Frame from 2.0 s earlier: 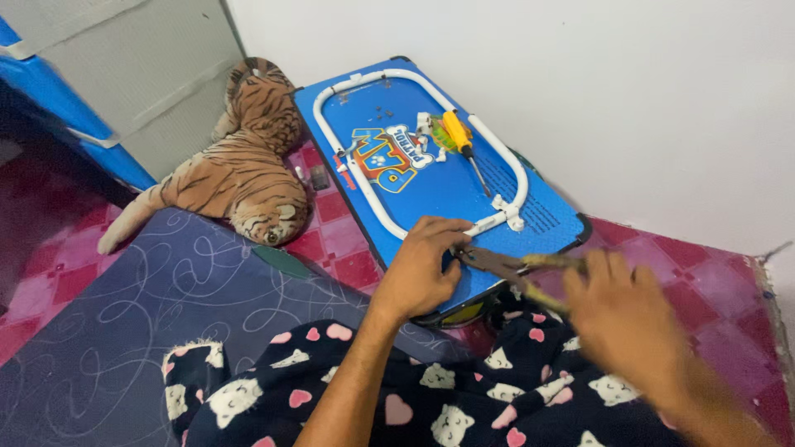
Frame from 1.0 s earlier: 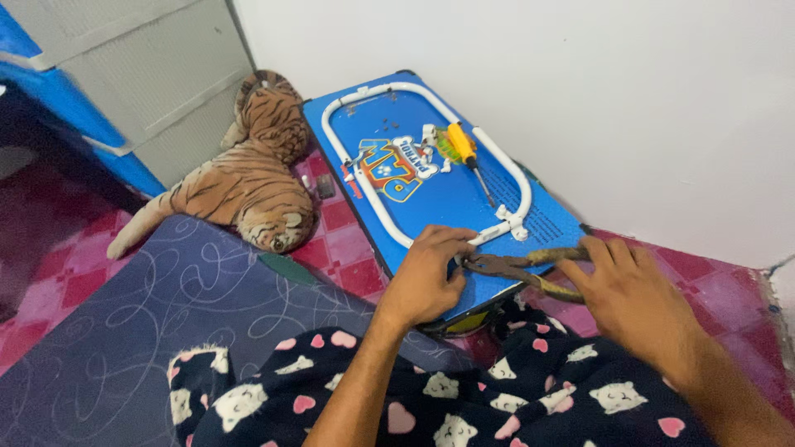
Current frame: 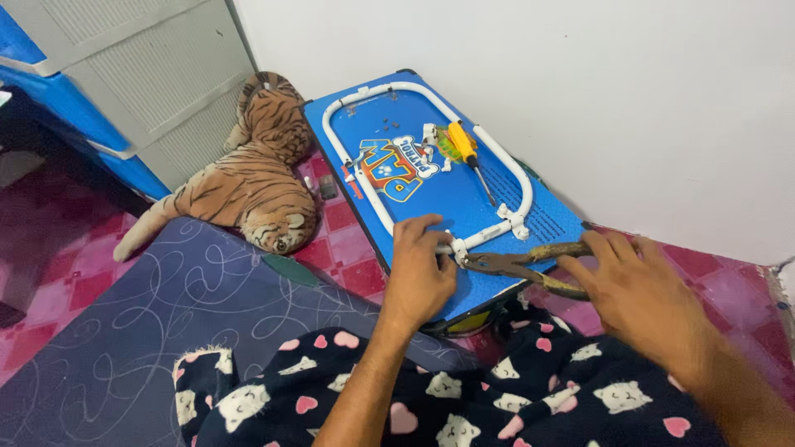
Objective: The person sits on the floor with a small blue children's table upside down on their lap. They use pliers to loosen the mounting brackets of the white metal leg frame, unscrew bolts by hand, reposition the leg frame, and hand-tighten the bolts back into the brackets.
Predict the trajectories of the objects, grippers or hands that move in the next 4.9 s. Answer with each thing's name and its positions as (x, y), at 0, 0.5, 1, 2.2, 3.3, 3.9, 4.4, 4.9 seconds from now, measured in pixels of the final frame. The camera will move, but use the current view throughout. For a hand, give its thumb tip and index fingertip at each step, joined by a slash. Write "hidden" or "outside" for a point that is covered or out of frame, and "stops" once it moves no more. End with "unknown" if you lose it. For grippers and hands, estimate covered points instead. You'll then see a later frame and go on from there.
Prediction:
rusty pliers: (512, 264) (506, 293) (511, 287) (436, 288) (423, 271) (426, 274) (434, 277) (413, 279)
left hand: (443, 256)/(449, 237) (424, 254)/(424, 220) (384, 182)/(369, 186) (381, 183)/(361, 187) (379, 154)/(362, 148) (422, 188)/(420, 183) (443, 176)/(423, 201) (373, 110)/(382, 157)
right hand: (603, 295)/(563, 252) (566, 364)/(553, 310) (589, 356)/(561, 298) (499, 301)/(481, 281) (486, 292)/(473, 279) (484, 296)/(476, 278) (481, 292)/(472, 276) (477, 297)/(473, 287)

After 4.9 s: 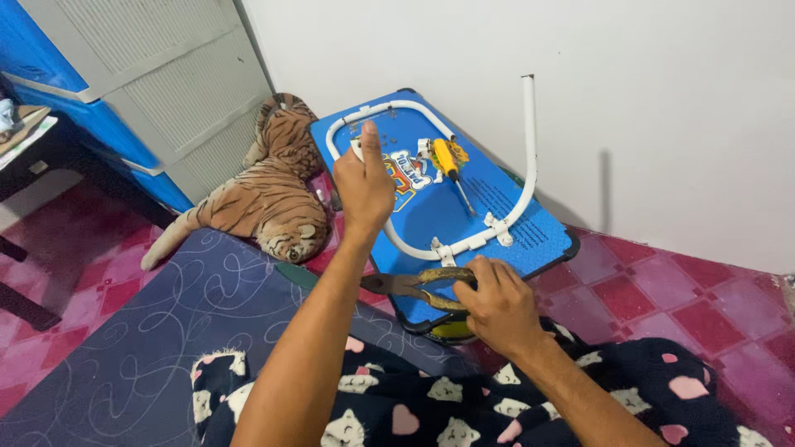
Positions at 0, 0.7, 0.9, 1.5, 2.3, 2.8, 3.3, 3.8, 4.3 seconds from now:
rusty pliers: (411, 286) (403, 286) (405, 289) (408, 296) (415, 291) (426, 290) (412, 294) (409, 295) (404, 300)
left hand: (368, 125)/(379, 168) (354, 134)/(371, 170) (358, 152)/(372, 175) (358, 162)/(369, 190) (395, 161)/(394, 178) (427, 194)/(420, 213) (389, 152)/(399, 184) (353, 126)/(361, 160) (354, 133)/(367, 164)

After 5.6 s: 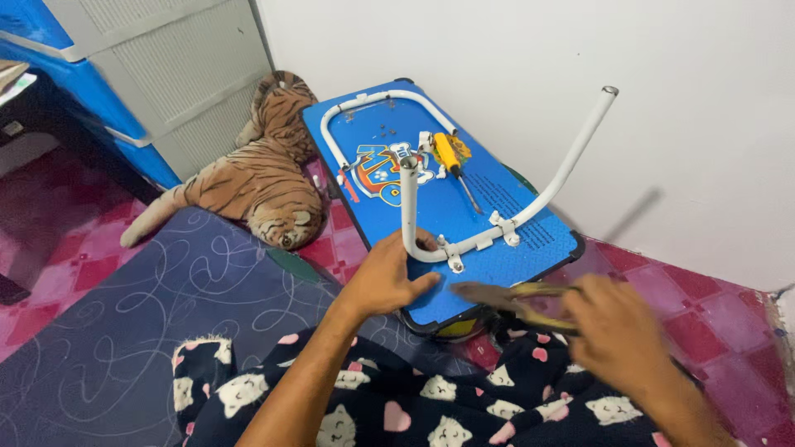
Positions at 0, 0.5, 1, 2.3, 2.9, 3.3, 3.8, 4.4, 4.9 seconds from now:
rusty pliers: (509, 299) (520, 283) (518, 275) (504, 300) (510, 265) (514, 281) (510, 281) (513, 288) (506, 268)
small white plastic piece: (441, 173) (441, 173) (441, 173) (441, 173) (441, 173) (441, 173) (441, 173) (441, 173) (410, 183)
left hand: (437, 280)/(429, 247) (448, 279)/(435, 251) (449, 280)/(436, 252) (450, 270)/(436, 250) (450, 272)/(437, 252) (423, 272)/(428, 247) (346, 183)/(350, 187) (422, 178)/(423, 169) (440, 180)/(437, 175)
right hand: (578, 333)/(566, 306) (602, 317)/(571, 272) (598, 303)/(563, 266) (555, 359)/(556, 335) (582, 270)/(565, 255) (579, 313)/(572, 296) (580, 310)/(566, 289) (581, 325)/(564, 297) (579, 278)/(562, 253)

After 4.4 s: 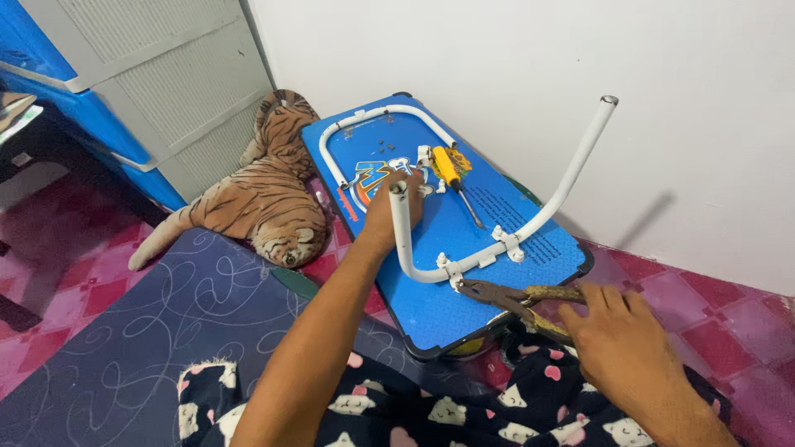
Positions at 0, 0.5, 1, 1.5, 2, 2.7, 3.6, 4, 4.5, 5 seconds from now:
rusty pliers: (514, 302) (506, 282) (528, 309) (533, 304) (534, 311) (530, 321) (504, 306) (504, 302) (501, 311) (576, 315)
small white plastic piece: (441, 187) (408, 199) (372, 211) (437, 321) (463, 258) (446, 274) hidden hidden hidden hidden
left hand: (419, 190)/(420, 181) (437, 192)/(434, 186) (374, 216)/(370, 215) (429, 327)/(429, 318) (452, 280)/(456, 275) (456, 285)/(447, 264) (447, 286)/(439, 265) (444, 287)/(440, 271) (446, 294)/(443, 285) (392, 329)/(408, 297)
right hand: (587, 339)/(568, 310) (582, 291)/(564, 265) (605, 367)/(586, 314) (612, 367)/(590, 313) (614, 374)/(590, 321) (568, 380)/(582, 315) (541, 370)/(534, 287) (540, 375)/(532, 293) (539, 374)/(528, 293) (588, 380)/(607, 309)

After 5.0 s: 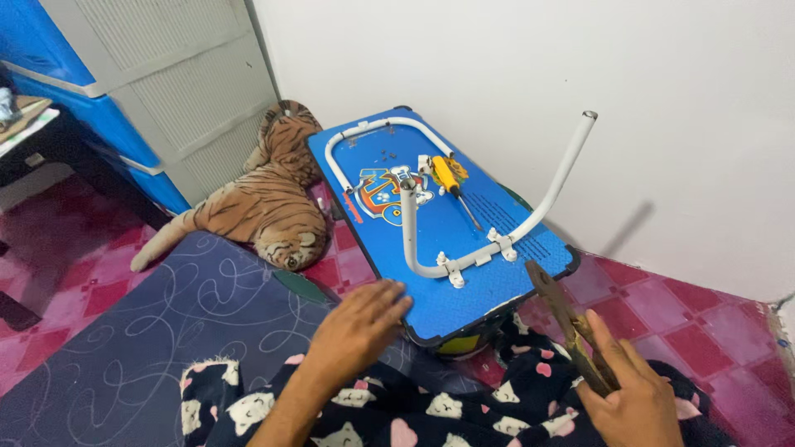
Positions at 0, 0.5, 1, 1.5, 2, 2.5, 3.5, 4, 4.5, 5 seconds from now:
rusty pliers: (565, 317) (582, 323) (613, 331) (534, 325) (468, 257) (475, 233) (517, 203) (507, 199) (496, 180) (500, 173)
blue children's table: (439, 221) (437, 215) (430, 215) (440, 214) (426, 217) (446, 222) (448, 246) (450, 261) (460, 262) (456, 254)
left hand: (391, 330)/(407, 298) (470, 332)/(466, 307) (549, 320)/(539, 303) (305, 201)/(283, 196) (263, 218)/(262, 212) (316, 315)/(286, 284) (310, 220)/(303, 218) (323, 293)/(322, 313) (370, 357)/(376, 354) (313, 218)/(321, 222)
right hand: (578, 379)/(594, 310) (595, 383)/(607, 315) (617, 400)/(637, 337) (556, 383)/(573, 318) (497, 315)/(503, 250) (489, 276)/(508, 232) (516, 240)/(530, 221) (512, 233)/(528, 207) (497, 207)/(517, 178) (497, 205)/(510, 188)

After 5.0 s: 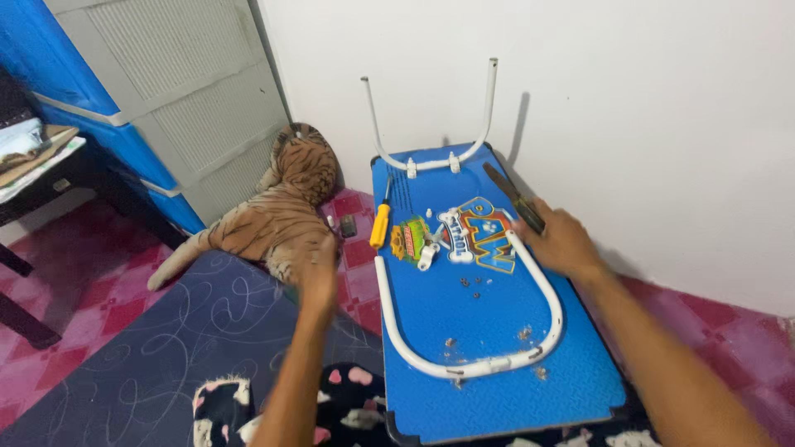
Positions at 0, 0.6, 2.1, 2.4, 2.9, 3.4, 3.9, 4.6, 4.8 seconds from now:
rusty pliers: (515, 199) (516, 209) (581, 263) (568, 258) (561, 257) (541, 232) (469, 219) (479, 235) (479, 235)
blue children's table: (472, 279) (475, 279) (460, 268) (459, 264) (456, 256) (454, 259) (460, 264) stops
white U-shaped metal leg frame: (497, 364) (497, 364) (510, 345) (510, 338) (499, 333) (494, 330) (495, 331) (492, 340) (492, 326)
yellow-handled screwdriver: (381, 219) (419, 200) (402, 189) stops
left hand: (330, 247)/(337, 250) (405, 212)/(411, 198) (401, 302)/(377, 280) (405, 295)/(377, 274) (398, 287)/(377, 264) (396, 286)/(375, 261) (400, 287)/(375, 263) (400, 276)/(377, 265) (404, 280)/(400, 272)
right hand: (514, 231)/(526, 213) (509, 239)/(540, 206) (584, 300)/(600, 268) (574, 288)/(589, 259) (565, 292)/(582, 262) (546, 272)/(559, 231) (467, 252)/(489, 219) (542, 269)/(559, 268) (550, 262)/(570, 255)

